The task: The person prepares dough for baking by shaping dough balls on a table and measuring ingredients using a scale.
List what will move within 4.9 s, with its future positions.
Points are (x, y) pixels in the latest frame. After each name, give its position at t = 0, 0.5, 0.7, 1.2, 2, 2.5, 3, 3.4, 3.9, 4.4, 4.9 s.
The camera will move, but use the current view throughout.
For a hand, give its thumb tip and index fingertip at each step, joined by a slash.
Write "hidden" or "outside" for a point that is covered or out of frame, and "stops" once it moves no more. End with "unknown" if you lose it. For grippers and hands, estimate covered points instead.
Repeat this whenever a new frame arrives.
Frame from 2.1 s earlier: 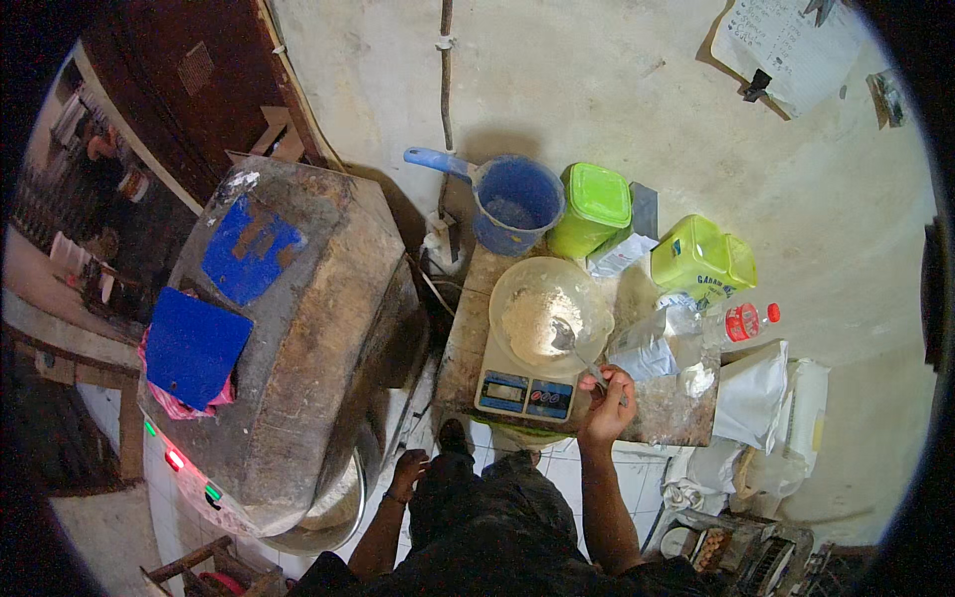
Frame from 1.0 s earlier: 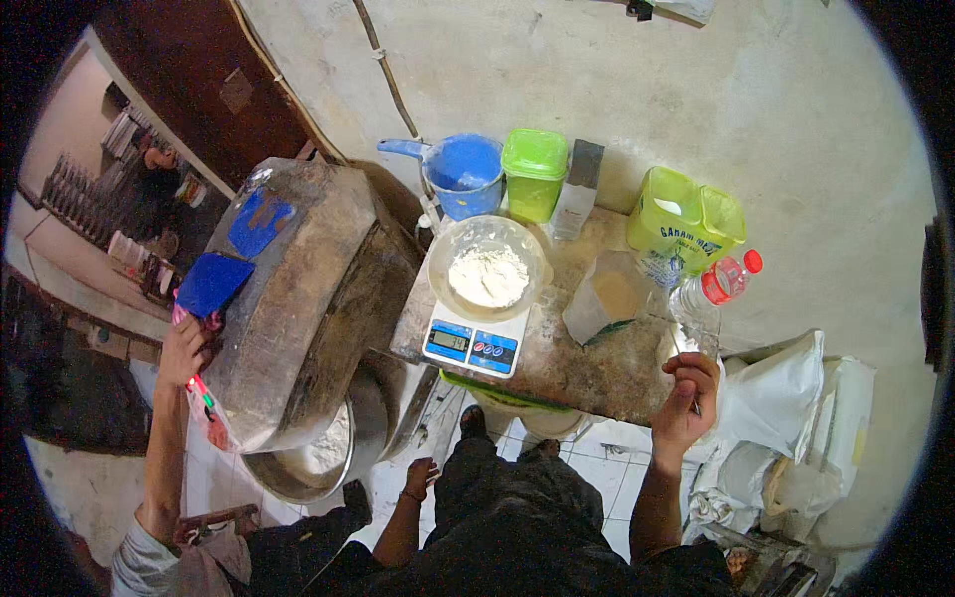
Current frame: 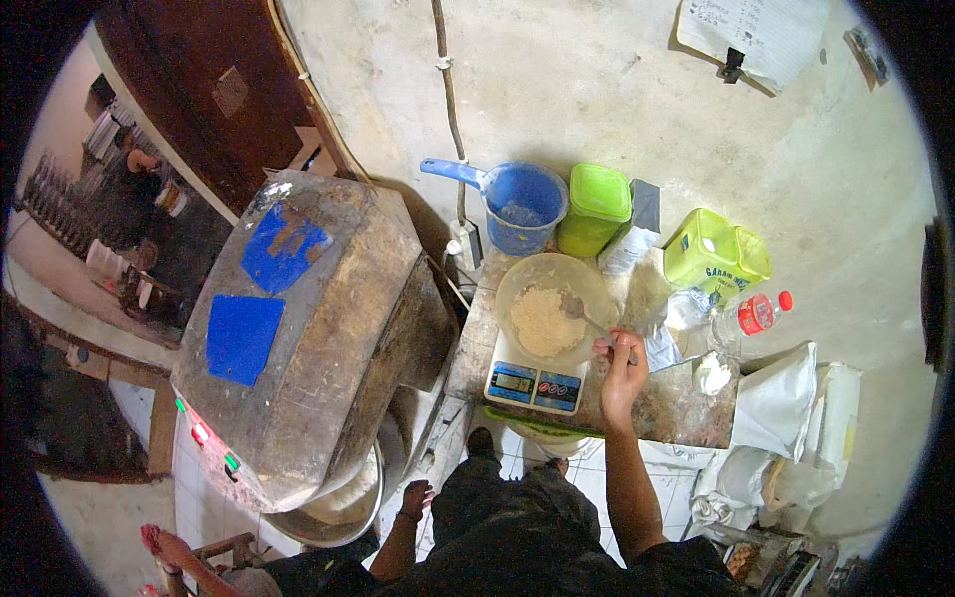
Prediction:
metal spoon: (592, 322) (596, 345) (624, 357) (700, 358) (698, 344) (686, 336) (690, 333) (703, 337) (699, 331) (688, 318) (650, 307)
left hand: (425, 482)/(426, 482) (427, 475)/(427, 479) (431, 474)/(431, 478) (438, 469)/(442, 469) (462, 500)/(458, 492) (440, 484)/(440, 482) (446, 494)/(444, 486) (442, 488)/(442, 483) (438, 477)/(439, 474) (444, 482)/(439, 473) (443, 482)/(444, 480)
right hand: (626, 340)/(614, 340) (645, 359)/(631, 359) (682, 378)/(666, 375) (740, 388)/(727, 384) (738, 363)/(723, 362) (707, 322)/(701, 329) (713, 322)/(700, 331) (746, 344)/(727, 346) (751, 348)/(731, 351) (749, 340)/(729, 343) (712, 317)/(692, 322)

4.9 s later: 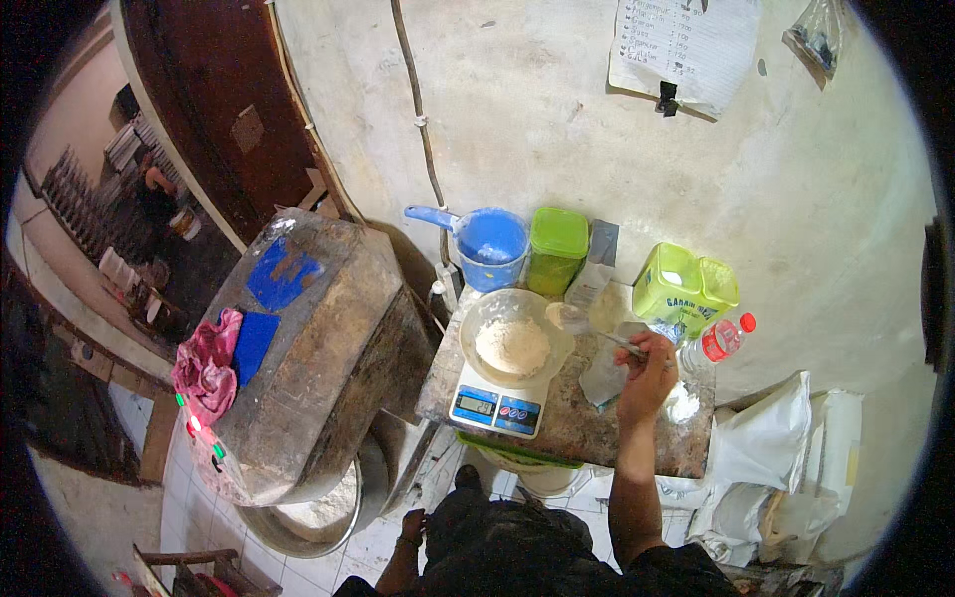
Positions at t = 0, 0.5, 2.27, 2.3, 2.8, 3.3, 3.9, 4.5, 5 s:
metal spoon: (598, 333) (582, 337) (681, 367) (681, 368) (660, 384) (649, 364) (637, 354) (637, 352) (656, 371)
left hand: (421, 510)/(424, 509) (420, 508)/(422, 508) (419, 520)/(420, 518) (419, 521)/(420, 518) (428, 531)/(429, 530) (442, 554)/(445, 551) (437, 542)/(439, 540) (438, 543)/(438, 541) (440, 550)/(437, 546)
right hand: (661, 339)/(642, 345) (645, 341)/(623, 348) (736, 392)/(716, 392) (734, 392)/(715, 393) (678, 391)/(685, 395) (654, 369)/(662, 369) (641, 357)/(650, 355) (643, 355)/(653, 355) (659, 393)/(671, 396)

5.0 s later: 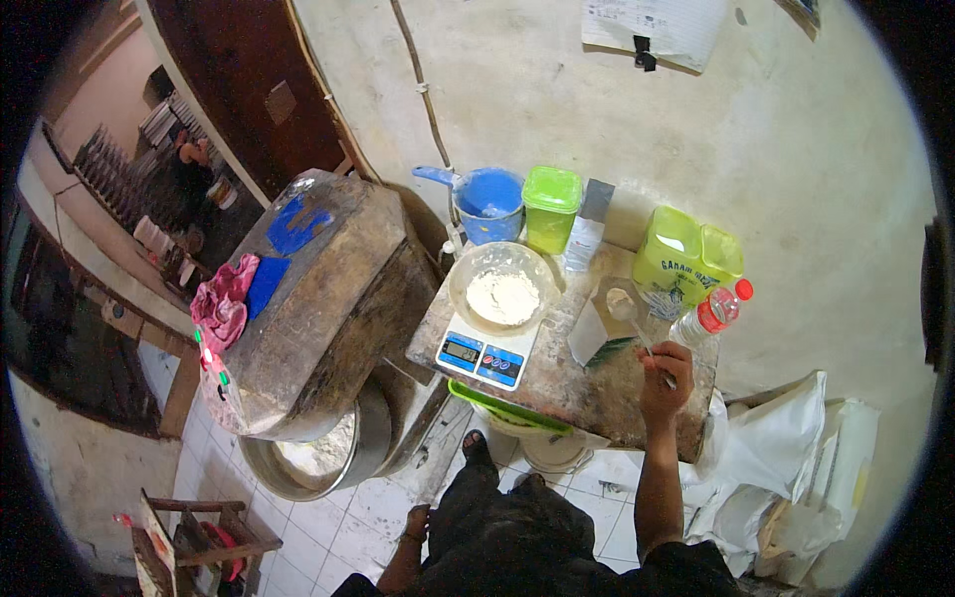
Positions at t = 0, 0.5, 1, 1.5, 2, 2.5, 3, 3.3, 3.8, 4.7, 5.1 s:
metal spoon: (639, 331) (540, 314) (648, 311) (625, 308) (630, 310) (634, 315) (641, 326) (636, 324) (639, 326) (638, 332) (624, 313)
left hand: (429, 510)/(428, 506) (415, 492)/(418, 490) (413, 480)/(415, 479) (416, 498)/(417, 495) (413, 483)/(416, 482) (417, 491)/(417, 487) (411, 483)/(413, 481) (411, 489)/(412, 487) (408, 490)/(410, 489) stops
right hand: (642, 355)/(653, 359) (556, 316)/(563, 311) (669, 314)/(674, 315) (634, 306)/(642, 310) (635, 310)/(642, 313) (642, 325)/(650, 328) (657, 343)/(661, 347) (657, 343)/(660, 346) (661, 344)/(664, 348) (662, 348)/(663, 352) (655, 336)/(655, 336)

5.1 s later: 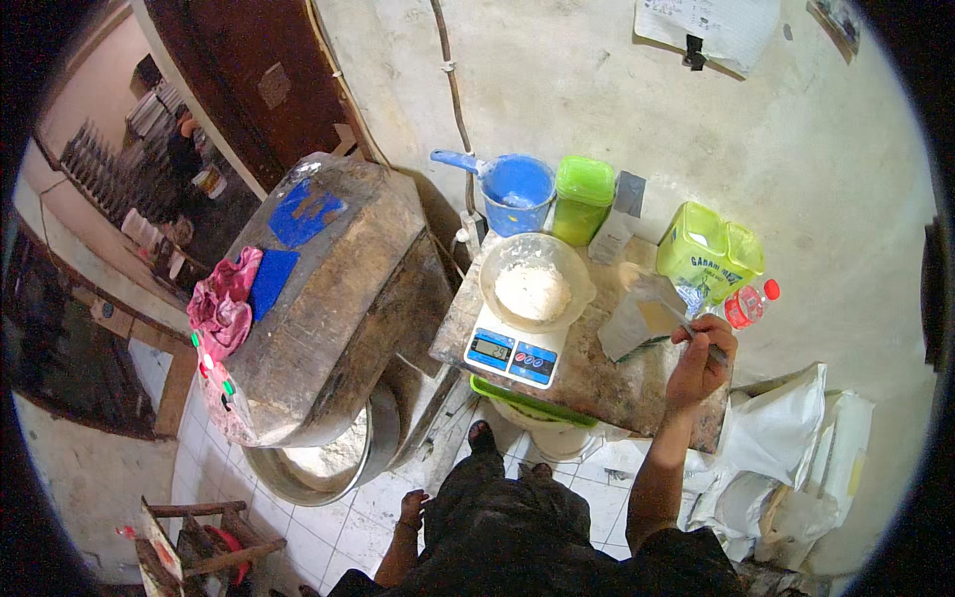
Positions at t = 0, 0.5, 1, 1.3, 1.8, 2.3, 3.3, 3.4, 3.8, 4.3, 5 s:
metal spoon: (671, 312) (631, 295) (699, 321) (704, 322) (676, 313) (660, 304) (631, 306) (652, 311) (698, 326) (672, 296) (660, 264)
left hand: (420, 492)/(422, 490) (421, 494)/(424, 491) (421, 487)/(423, 486) (421, 491)/(423, 489) (425, 494)/(429, 497) (432, 490)/(430, 487) (436, 491)/(431, 486) (434, 489)/(433, 488) (437, 483)/(433, 475) (441, 488)/(437, 480) (441, 483)/(442, 479)
right hand: (702, 336)/(700, 336) (655, 306)/(660, 307) (729, 344)/(728, 342) (732, 339)/(733, 339) (689, 318)/(693, 319) (670, 304)/(677, 306) (655, 313)/(659, 315) (679, 321)/(683, 323) (727, 343)/(729, 346) (692, 301)/(693, 299) (671, 248)/(674, 247)

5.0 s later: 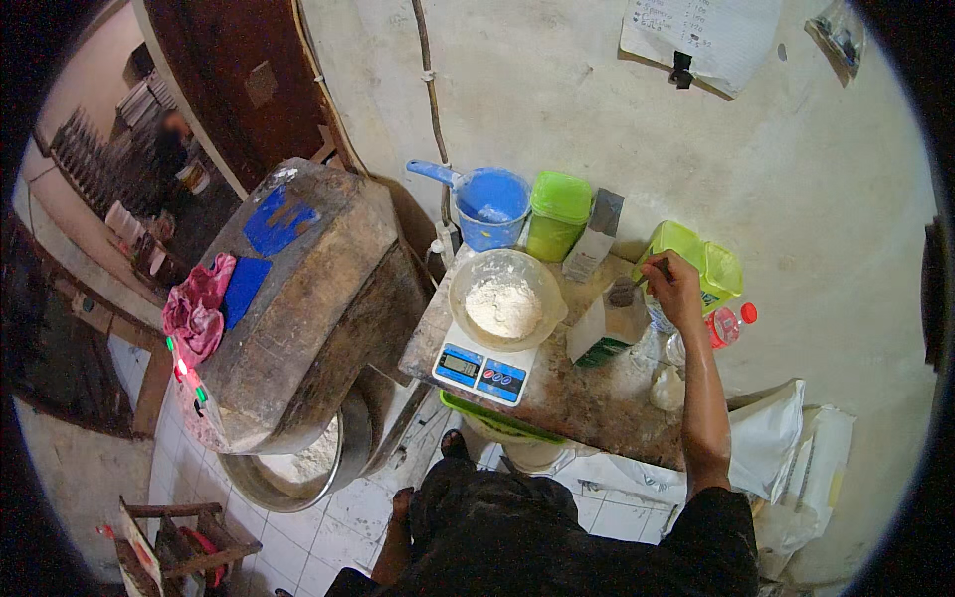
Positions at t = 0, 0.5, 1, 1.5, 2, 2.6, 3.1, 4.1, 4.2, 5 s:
metal spoon: (633, 284) (633, 279) (649, 208) (652, 218) (645, 198) (650, 205) (643, 202) (711, 234) (717, 253) hidden
translucent plastic bowl: (504, 300) (504, 300) (504, 300) (504, 300) (504, 300) (504, 300) (504, 300) (504, 300) (504, 300) (429, 399)
open green and white foil bag: (607, 324) (611, 312) (625, 252) (624, 256) (620, 248) (627, 251) (621, 240) (632, 241) stops
left hand: (412, 493)/(413, 488) (410, 486)/(409, 483) (396, 477)/(397, 473) (397, 467)/(400, 465) (412, 484)/(411, 478) (636, 328)/(641, 328) (622, 289)/(624, 287) (435, 499)/(446, 493) (406, 499)/(410, 492) (425, 591)/(424, 585)
right hand: (645, 267)/(648, 267) (642, 260)/(643, 259) (661, 197)/(660, 198) (666, 205)/(664, 202) (654, 194)/(655, 190) (663, 201)/(661, 198) (645, 202)/(642, 195) (734, 234)/(736, 227) (719, 259)/(722, 248) (488, 440)/(479, 431)

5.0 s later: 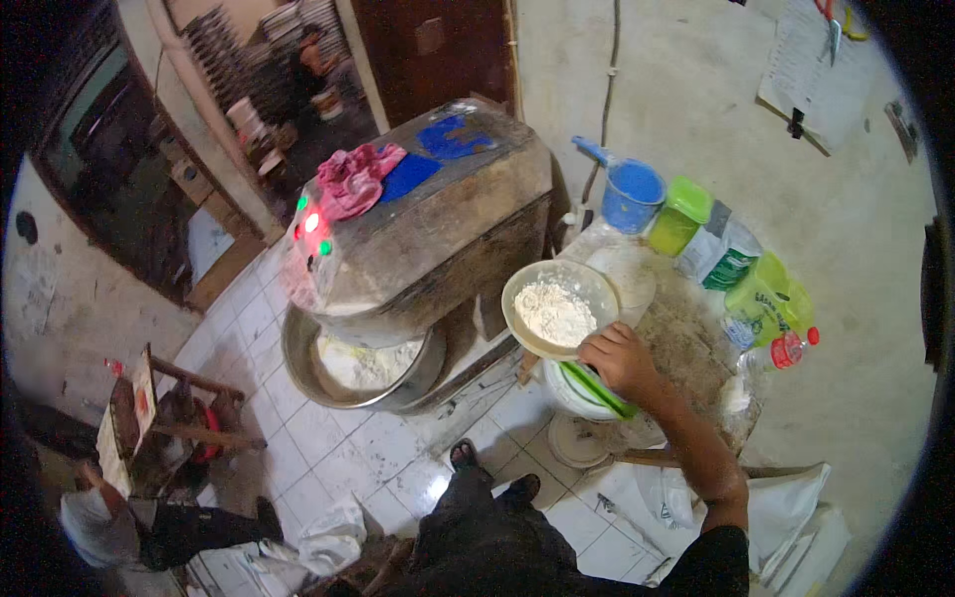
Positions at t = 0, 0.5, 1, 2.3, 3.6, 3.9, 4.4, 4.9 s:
translucent plastic bowl: (560, 309) (351, 408) (343, 375) (325, 390) (650, 254) stops
narrow grey foil packet: (704, 242) (704, 242) (704, 242) (704, 242) (704, 242) (707, 246) (705, 341) (707, 349)
left hand: (419, 539)/(420, 533) (380, 536)/(379, 529) (349, 520)/(357, 520) (343, 512)/(353, 513) (456, 436)/(459, 429) (500, 419)/(504, 412) (722, 262)/(729, 253) (735, 273)/(738, 257)
right hand: (586, 371)/(582, 360) (397, 437)/(394, 433) (352, 372)/(350, 365) (355, 416)/(357, 409) (710, 258)/(718, 241) (709, 269)/(709, 264) (696, 385)/(698, 376) (681, 388)/(687, 377)

